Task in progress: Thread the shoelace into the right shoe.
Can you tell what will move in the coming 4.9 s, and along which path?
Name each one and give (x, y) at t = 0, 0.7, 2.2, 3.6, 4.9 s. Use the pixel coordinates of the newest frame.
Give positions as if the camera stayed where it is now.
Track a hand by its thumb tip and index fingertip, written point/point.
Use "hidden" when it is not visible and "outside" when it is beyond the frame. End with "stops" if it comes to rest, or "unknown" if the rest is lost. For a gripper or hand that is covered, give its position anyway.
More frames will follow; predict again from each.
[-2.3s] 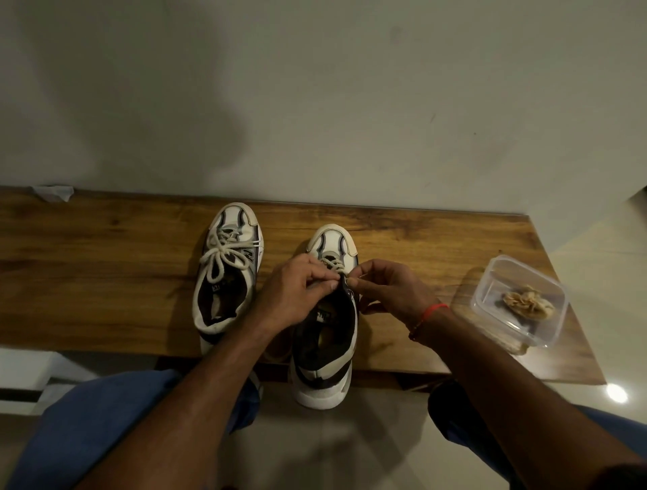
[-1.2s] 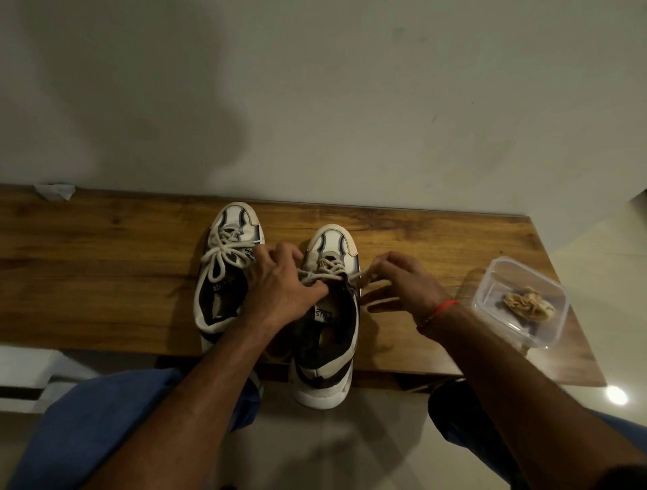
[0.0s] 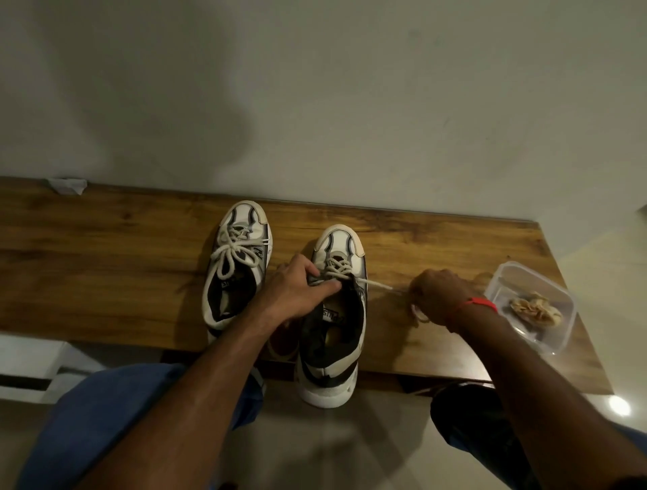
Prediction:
off-white shoelace: (354, 278) (349, 278) (380, 173) (351, 280) (350, 285)
white and black sneaker: (333, 319) (335, 317) (335, 317) (356, 326) (357, 330)
left hand: (337, 280)/(317, 272) (309, 272)/(311, 275) outside (337, 291)/(336, 291) (340, 298)/(340, 289)
right hand: (414, 295)/(407, 296) (381, 286)/(373, 287) outside (374, 300)/(371, 290) (343, 305)/(351, 296)

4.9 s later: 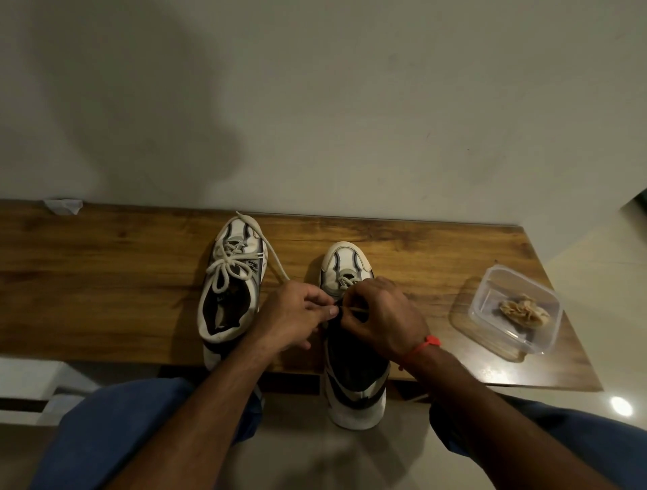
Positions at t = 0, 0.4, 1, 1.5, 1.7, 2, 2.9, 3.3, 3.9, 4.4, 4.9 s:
off-white shoelace: (344, 294) (346, 295) (344, 293) (342, 290) (342, 290) (341, 291) (343, 296) (341, 294) (302, 289) (302, 284) (341, 294)
left hand: (335, 307)/(334, 298) (337, 309)/(340, 298) (329, 304)/(331, 303) (331, 302)/(333, 303) (336, 302)/(338, 302) (333, 300)/(335, 301) (335, 310)/(338, 298) (333, 308)/(334, 304) (226, 232)/(240, 229) (223, 228)/(246, 224) (325, 291)/(317, 268)
right hand: (337, 313)/(345, 305) (341, 311)/(344, 306) (343, 307)/(340, 302) (346, 304)/(343, 296) (348, 306)/(344, 294) (349, 304)/(345, 291) (342, 312)/(342, 305) (344, 307)/(346, 303) (333, 315)/(343, 298) (336, 316)/(344, 298) (371, 276)/(360, 277)

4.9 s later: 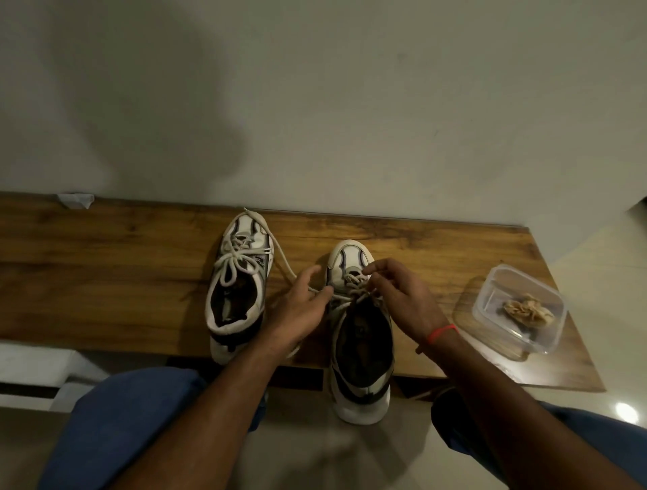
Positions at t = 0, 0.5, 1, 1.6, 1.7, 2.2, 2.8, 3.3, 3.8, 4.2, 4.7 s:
off-white shoelace: (346, 289) (349, 278) (347, 279) (347, 284) (353, 274) (350, 271) (347, 289) (352, 289) (352, 286) (353, 282) (352, 288)
left hand: (330, 286)/(322, 264) (342, 251)/(342, 240) (344, 256)/(340, 246) (324, 250)/(314, 231) (358, 274)/(357, 256) (298, 234)/(296, 229) (332, 256)/(337, 243) (366, 303)/(362, 297) (370, 305)/(364, 297) (362, 298)/(358, 292) (357, 301)/(353, 276)
right hand: (376, 272)/(365, 272) (359, 275)/(352, 279) (354, 288)/(351, 287) (365, 275)/(357, 271) (362, 276)/(353, 274) (394, 256)/(391, 254) (366, 309)/(375, 291) (380, 305)/(379, 301) (379, 298)/(378, 298) (376, 300)/(375, 296) (388, 289)/(379, 285)

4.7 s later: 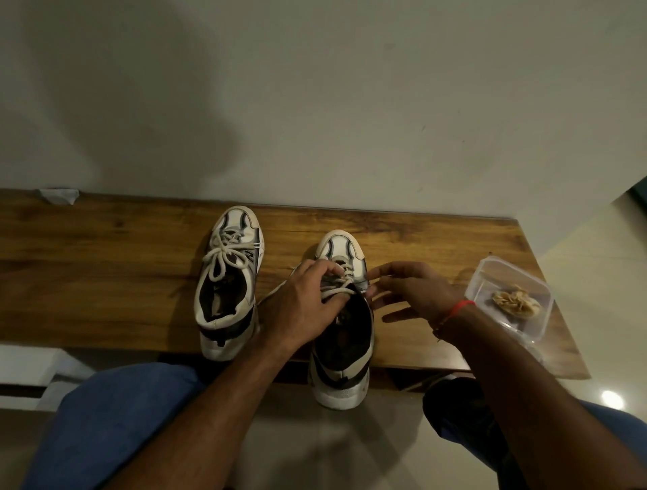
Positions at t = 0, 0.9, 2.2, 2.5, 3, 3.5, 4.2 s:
off-white shoelace: (342, 281) (344, 280) (341, 283) (357, 285) (350, 284) (345, 287) (345, 265)
left hand: (346, 294)/(342, 269) (346, 300)/(348, 283) (335, 302)/(308, 263) (335, 301)/(315, 273) (341, 296)/(326, 297) (310, 284)/(304, 292) (298, 166)/(290, 141)
right hand: (377, 281)/(368, 278) (365, 290)/(362, 290) (376, 294)/(366, 263) (443, 278)/(443, 278) (381, 290)/(369, 286) (385, 292)/(379, 289) (383, 209)/(382, 197)

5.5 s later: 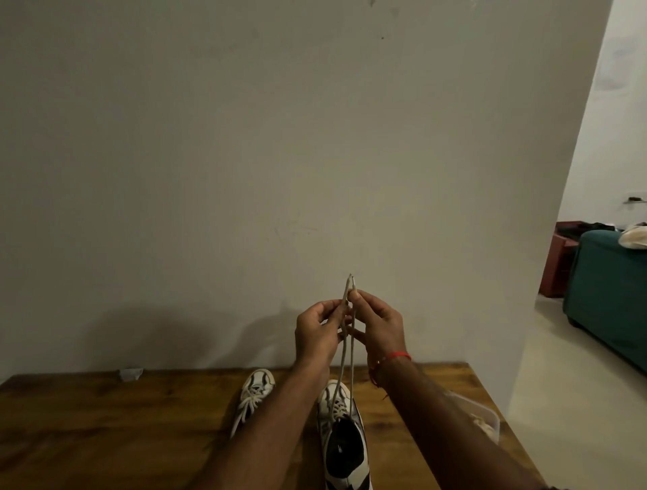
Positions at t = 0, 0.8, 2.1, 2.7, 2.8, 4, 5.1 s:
off-white shoelace: (347, 349) (339, 410) (335, 389) (335, 401) (336, 401) (339, 401) (333, 410)
left hand: (343, 304)/(344, 301) (310, 363)/(308, 372) (331, 393)/(332, 383) (338, 403)/(339, 396) (336, 401)/(330, 383) (342, 413)/(340, 396) (329, 396)/(337, 404)
right hand: (353, 296)/(349, 293) (349, 363)/(351, 369) (334, 404)/(325, 404) (341, 393)/(336, 404) (342, 392)/(336, 403) (342, 396)/(342, 393) (337, 409)/(338, 407)

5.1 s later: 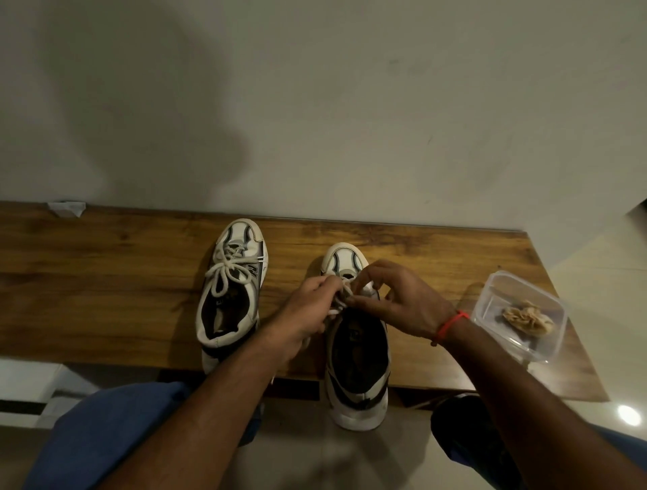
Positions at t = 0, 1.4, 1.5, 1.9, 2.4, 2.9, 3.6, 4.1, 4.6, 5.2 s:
off-white shoelace: (345, 294) (349, 294) (348, 295) (349, 293) (347, 272) (352, 279) (348, 284) (354, 283) (355, 284) (355, 276)
left hand: (341, 274)/(352, 285) (303, 287)/(306, 290) (294, 289)/(296, 290) (301, 286)/(298, 290) (340, 266)/(357, 255) (342, 285)/(345, 286) (331, 278)/(329, 275) (351, 299)/(352, 276) (349, 298)/(350, 283) (353, 290)/(357, 264)
right hand: (352, 295)/(353, 289) (401, 294)/(392, 293) (409, 298)/(401, 297) (399, 274)/(394, 283) (349, 289)/(337, 281) (360, 278)/(358, 276) (370, 271)/(367, 277) (364, 277)/(360, 278) (364, 277)/(360, 278) (358, 280)/(357, 286)

